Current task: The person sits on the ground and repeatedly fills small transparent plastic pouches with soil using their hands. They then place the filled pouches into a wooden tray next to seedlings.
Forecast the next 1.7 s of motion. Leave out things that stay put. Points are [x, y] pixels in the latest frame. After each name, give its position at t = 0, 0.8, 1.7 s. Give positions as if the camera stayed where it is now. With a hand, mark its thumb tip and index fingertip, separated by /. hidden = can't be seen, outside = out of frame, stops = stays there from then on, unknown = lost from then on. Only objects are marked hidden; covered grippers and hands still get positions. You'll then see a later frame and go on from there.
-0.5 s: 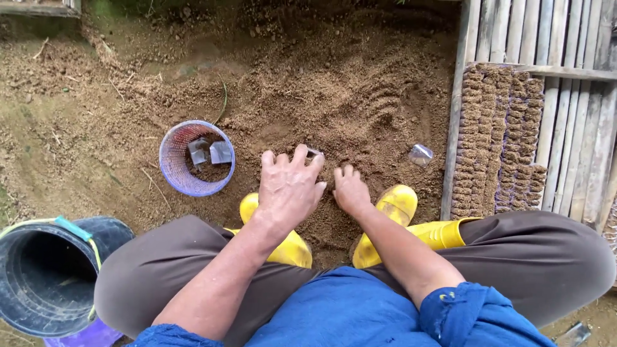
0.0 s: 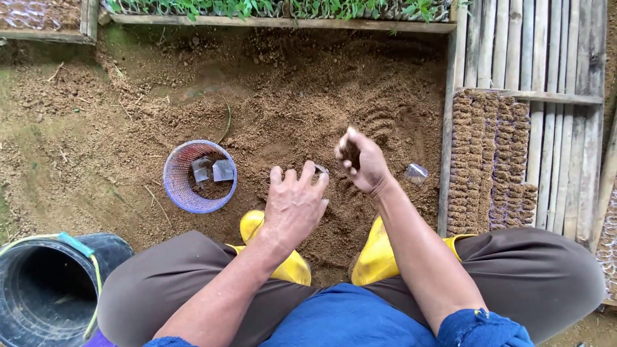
handful of brown soil: [352, 154] [319, 160] hidden
left hand: [323, 198]/[318, 176] [323, 199]/[321, 180] [310, 191]/[314, 174]
right hand: [350, 128]/[344, 145] [331, 159]/[309, 155] [340, 166]/[320, 158]

